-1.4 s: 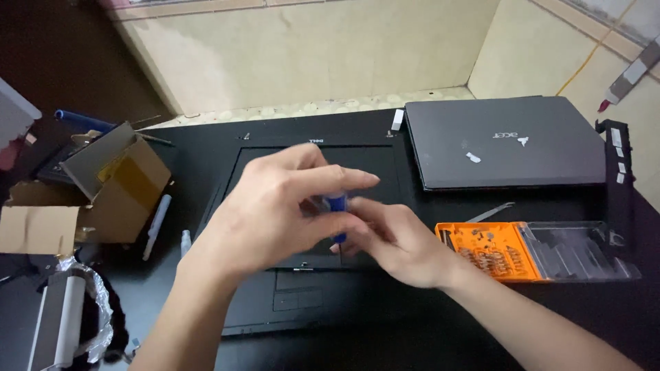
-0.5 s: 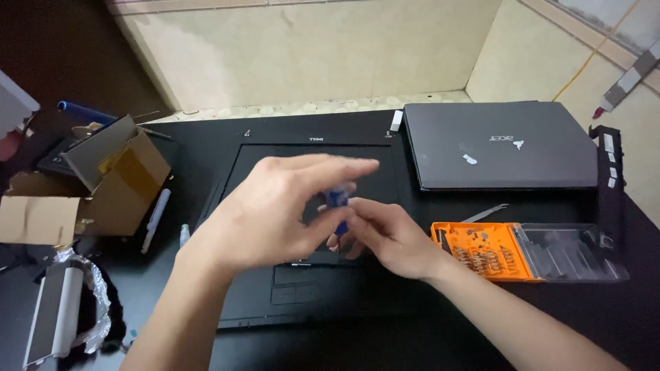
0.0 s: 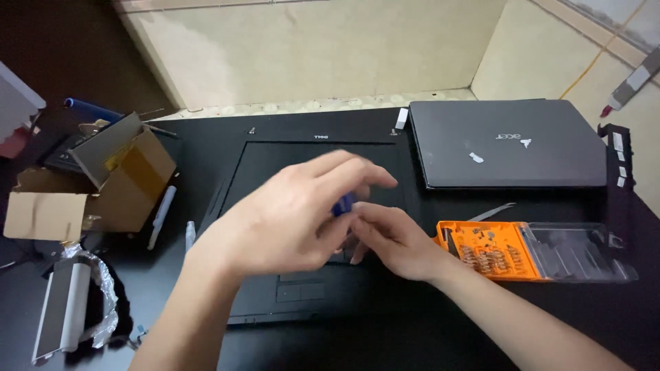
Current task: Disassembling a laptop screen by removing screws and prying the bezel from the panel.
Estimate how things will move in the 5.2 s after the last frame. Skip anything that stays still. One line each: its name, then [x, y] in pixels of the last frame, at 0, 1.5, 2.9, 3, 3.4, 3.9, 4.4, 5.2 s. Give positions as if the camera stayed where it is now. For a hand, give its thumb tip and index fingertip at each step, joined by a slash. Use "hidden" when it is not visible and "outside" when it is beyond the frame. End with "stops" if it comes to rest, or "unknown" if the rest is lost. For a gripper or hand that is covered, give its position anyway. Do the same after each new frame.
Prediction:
blue-handled screwdriver: [344, 210] [341, 216] [346, 208] [347, 210] [338, 208] [327, 201] [322, 200] [331, 207]
left hand: [341, 216]/[381, 189] [343, 221]/[378, 181] [361, 217]/[344, 189] [356, 217]/[347, 191] [353, 216]/[343, 191] [338, 193]/[327, 175] [325, 186]/[315, 177] [337, 200]/[325, 186]
right hand: [353, 226]/[337, 233] [350, 231]/[339, 237] [353, 235]/[337, 226] [351, 232]/[332, 227] [350, 234]/[330, 236] [344, 272]/[331, 247] [346, 266]/[340, 260] [363, 242]/[358, 238]

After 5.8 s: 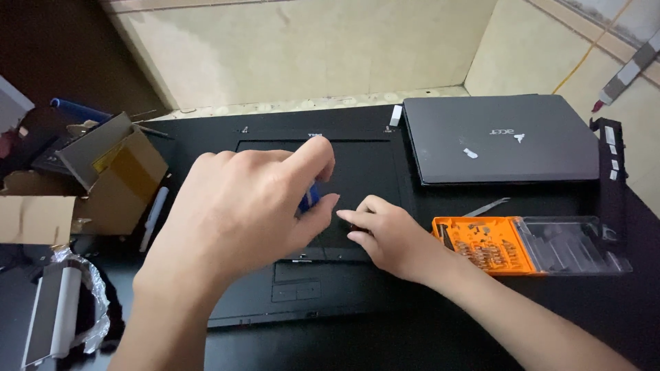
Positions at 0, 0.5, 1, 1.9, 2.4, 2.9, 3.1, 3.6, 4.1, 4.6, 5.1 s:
blue-handled screwdriver: [310, 201] [302, 203] [307, 205] [325, 213] [368, 209] [365, 221] [365, 222] [372, 227] [369, 219] [362, 227] [402, 223]
black Dell laptop screen assembly: [310, 196] [310, 196] [310, 196] [310, 196] [303, 197] [289, 196] stops
left hand: [316, 192]/[306, 176] [314, 199]/[300, 178] [320, 201]/[303, 181] [337, 213]/[322, 190] [372, 221]/[378, 178] [361, 232]/[372, 205] [362, 234]/[375, 207] [397, 235]/[367, 213] [380, 234]/[389, 204] [374, 251]/[360, 217] [394, 242]/[432, 201]
right hand: [353, 234]/[338, 214] [384, 210]/[364, 202] [362, 240]/[348, 242] [494, 214]/[466, 194] [415, 273]/[383, 235] [376, 274]/[368, 257] [377, 275]/[369, 257] [377, 273]/[370, 250] [376, 274]/[371, 247] [376, 274]/[365, 244] [360, 253]/[367, 246]

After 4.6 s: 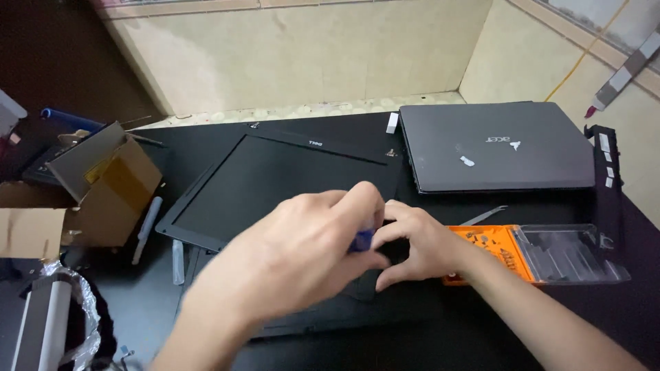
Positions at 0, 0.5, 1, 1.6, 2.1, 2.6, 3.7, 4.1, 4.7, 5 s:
blue-handled screwdriver: [362, 240] [402, 236] [363, 241] [358, 238] [361, 237] [357, 232] [355, 233] [352, 233] [353, 248] [363, 239]
left hand: [375, 264]/[359, 230] [395, 258]/[434, 216] [379, 241]/[424, 189] [366, 223]/[384, 190] [384, 237]/[379, 199] [374, 240]/[398, 196] [365, 242]/[376, 219] [388, 244]/[370, 223] [351, 269]/[398, 248] [390, 259]/[378, 223]
right hand: [375, 286]/[364, 254] [360, 265]/[367, 257] [363, 252]/[352, 260] [364, 255]/[346, 217] [358, 268]/[346, 238] [365, 258]/[345, 250] [364, 252]/[347, 264] [361, 258]/[339, 252] [357, 253]/[343, 255] [373, 256]/[345, 227]

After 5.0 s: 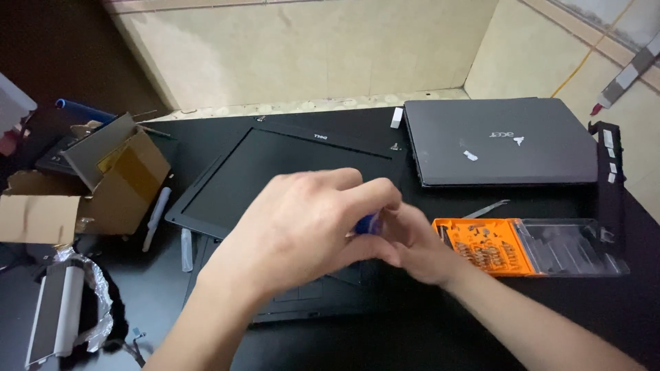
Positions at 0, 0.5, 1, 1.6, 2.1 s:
blue-handled screwdriver: [367, 227] [375, 229] [366, 227] [363, 221] [353, 215]
left hand: [393, 246]/[382, 211] [378, 239]/[397, 205] [363, 231]/[397, 201] [376, 222]/[369, 195] [373, 212]/[355, 186]
right hand: [376, 244]/[350, 217] [365, 259]/[369, 249] [364, 257]/[358, 230] [373, 284]/[356, 253] [359, 290]/[361, 278]

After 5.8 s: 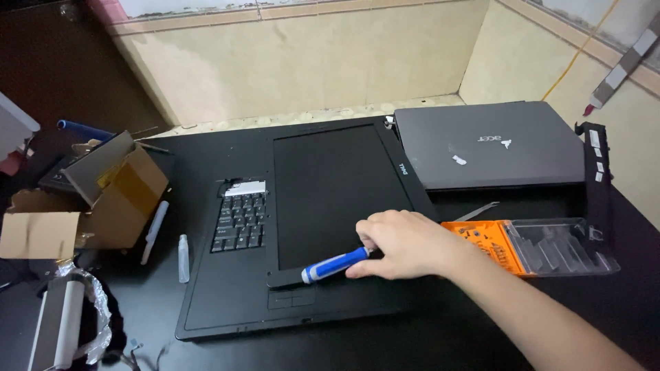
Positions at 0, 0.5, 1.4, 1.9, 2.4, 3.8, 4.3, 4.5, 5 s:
blue-handled screwdriver: [338, 265] [331, 205] [343, 211] [359, 193] [356, 211] [386, 222] [385, 217] [376, 224] [369, 225]
black Dell laptop screen assembly: [340, 196] [340, 196] [340, 192] [336, 189] [320, 197] [322, 196] [317, 197] stops
right hand: [350, 271]/[375, 255] [366, 217]/[359, 228] [454, 231]/[412, 210] [407, 249]/[403, 231] [386, 252]/[367, 228] [388, 251]/[405, 236] [373, 258]/[367, 226] [381, 242]/[375, 223] [372, 240]/[354, 224]

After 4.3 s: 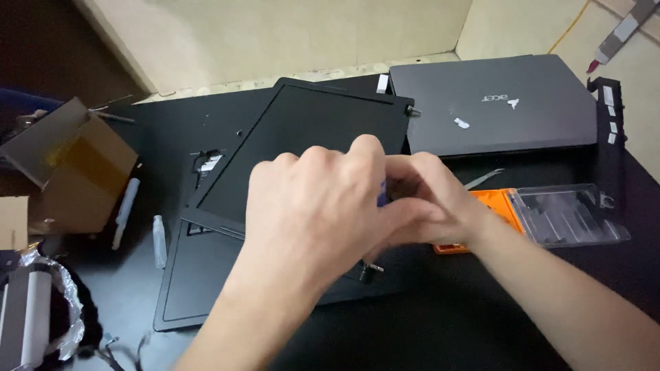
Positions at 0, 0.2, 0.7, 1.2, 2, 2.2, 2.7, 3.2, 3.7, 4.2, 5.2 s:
blue-handled screwdriver: [383, 196] [372, 207] [364, 209] [362, 201] [363, 214] [361, 207] [358, 216] [359, 225] [359, 225] [364, 213] [335, 212]
left hand: [427, 208]/[350, 187] [398, 218]/[397, 189] [396, 222]/[400, 194] [383, 210]/[383, 167] [370, 214]/[365, 194] [382, 230]/[378, 189] [367, 245]/[386, 205] [347, 242]/[377, 211] [335, 238]/[377, 220] [345, 222]/[364, 198] [340, 215]/[337, 195]
right hand: [369, 244]/[361, 206] [378, 226]/[371, 202] [368, 225]/[346, 206] [362, 223]/[344, 186] [372, 262]/[355, 241] [361, 243]/[349, 224] [369, 243]/[348, 216] [367, 231]/[359, 205] [370, 244]/[336, 176] [368, 251]/[342, 185] [371, 270]/[367, 272]

